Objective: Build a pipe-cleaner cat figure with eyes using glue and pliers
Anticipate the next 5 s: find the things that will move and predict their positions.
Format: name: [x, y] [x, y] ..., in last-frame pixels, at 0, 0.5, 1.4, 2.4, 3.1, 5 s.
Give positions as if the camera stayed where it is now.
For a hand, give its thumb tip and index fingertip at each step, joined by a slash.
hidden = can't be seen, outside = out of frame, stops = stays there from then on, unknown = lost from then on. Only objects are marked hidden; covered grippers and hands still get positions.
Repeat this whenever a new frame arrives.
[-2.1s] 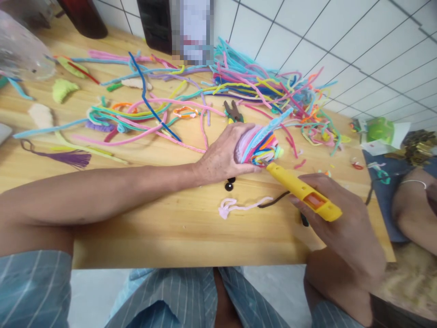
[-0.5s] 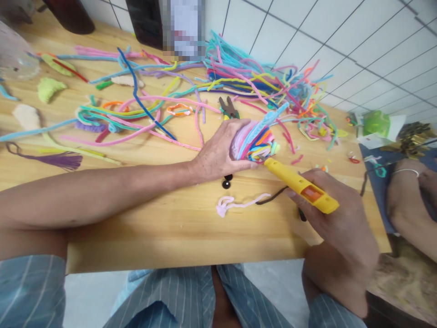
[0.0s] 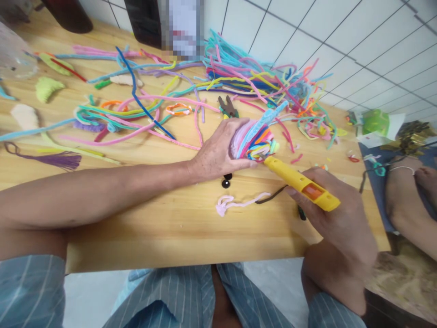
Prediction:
yellow hot glue gun: [302, 184] [432, 175] [376, 188] stops
right hand: [288, 187]/[296, 189] [381, 178]/[375, 175] [359, 178]/[374, 191] [259, 152]/[264, 140] [260, 152]/[266, 142] [278, 172]/[272, 167]

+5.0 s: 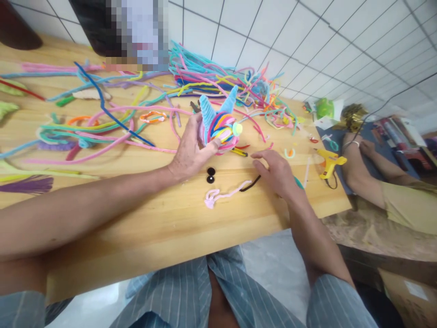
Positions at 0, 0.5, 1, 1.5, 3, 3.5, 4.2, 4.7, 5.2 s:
multicolored pipe-cleaner cat figure: hidden [216, 127] [216, 127] [218, 128] [222, 135] stops
yellow and black utility knife: [238, 152] [231, 149] [240, 151] [231, 158] stops
right hand: [255, 161]/[249, 158] [237, 153]/[231, 151] [251, 153]/[247, 156] [244, 154]/[246, 145] [233, 141]/[235, 121] [228, 140]/[236, 118] [228, 141]/[235, 120] [228, 141]/[233, 122] [226, 142]/[232, 122]

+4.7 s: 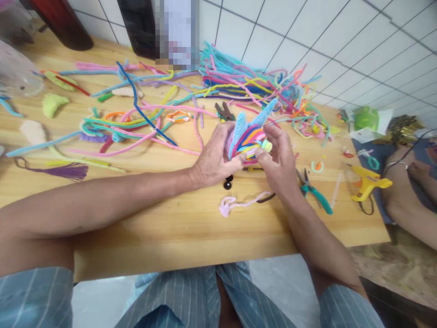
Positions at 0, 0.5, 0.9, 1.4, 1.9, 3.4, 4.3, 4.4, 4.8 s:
right hand: [252, 148]/[260, 128] [250, 149]/[259, 128] [249, 151]/[259, 129] [249, 151]/[260, 129] [249, 151]/[259, 129] [245, 156]/[256, 127] stops

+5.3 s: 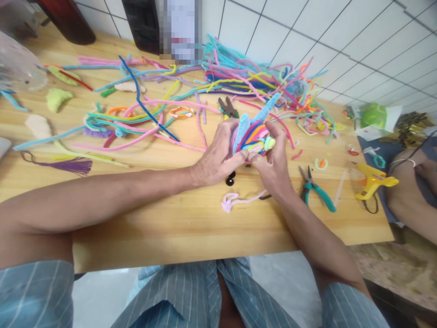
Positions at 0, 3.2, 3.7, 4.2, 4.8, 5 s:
multicolored pipe-cleaner cat figure: [251, 138] [250, 139] [253, 137] [245, 118] [249, 126] [250, 128]
left hand: [248, 156]/[246, 126] [249, 159]/[245, 123] [258, 167]/[249, 120] [251, 114]/[247, 107] [251, 108]/[259, 122] [254, 113]/[261, 126]
right hand: [245, 153]/[261, 123] [249, 154]/[261, 122] [250, 152]/[265, 121] [265, 139]/[265, 120] [279, 127]/[259, 128] [262, 133]/[256, 132]

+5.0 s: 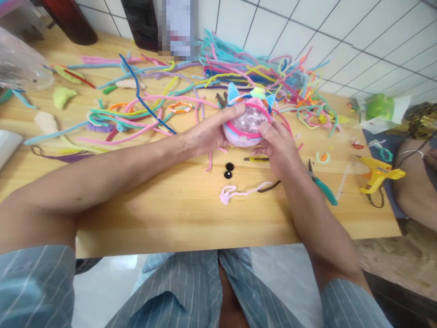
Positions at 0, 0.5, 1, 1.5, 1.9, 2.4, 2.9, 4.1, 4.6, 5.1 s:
multicolored pipe-cleaner cat figure: [247, 119] [258, 113] [256, 114] [254, 124] [252, 119] [257, 101] [239, 101] [247, 114] stops
left hand: [249, 103]/[258, 117] [246, 115]/[254, 125] [237, 120]/[247, 127] [247, 158]/[249, 109] [248, 151]/[250, 103] [259, 127]/[252, 87] [253, 120]/[230, 93] unknown
right hand: [259, 124]/[253, 124] [247, 138]/[274, 105] [262, 136]/[276, 109] [270, 133]/[274, 112] [271, 126]/[270, 107] [279, 100]/[268, 91] [259, 108]/[254, 105] [249, 135]/[257, 108] [247, 133]/[255, 107] [247, 134]/[257, 113]

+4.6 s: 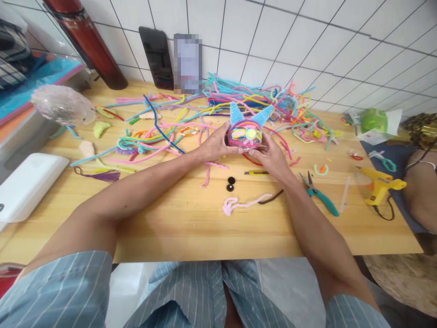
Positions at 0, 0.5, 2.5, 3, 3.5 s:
right hand: [246, 151]/[252, 128] [245, 151]/[254, 133] [249, 150]/[256, 127] [299, 168]/[301, 155] [242, 184]/[232, 180]

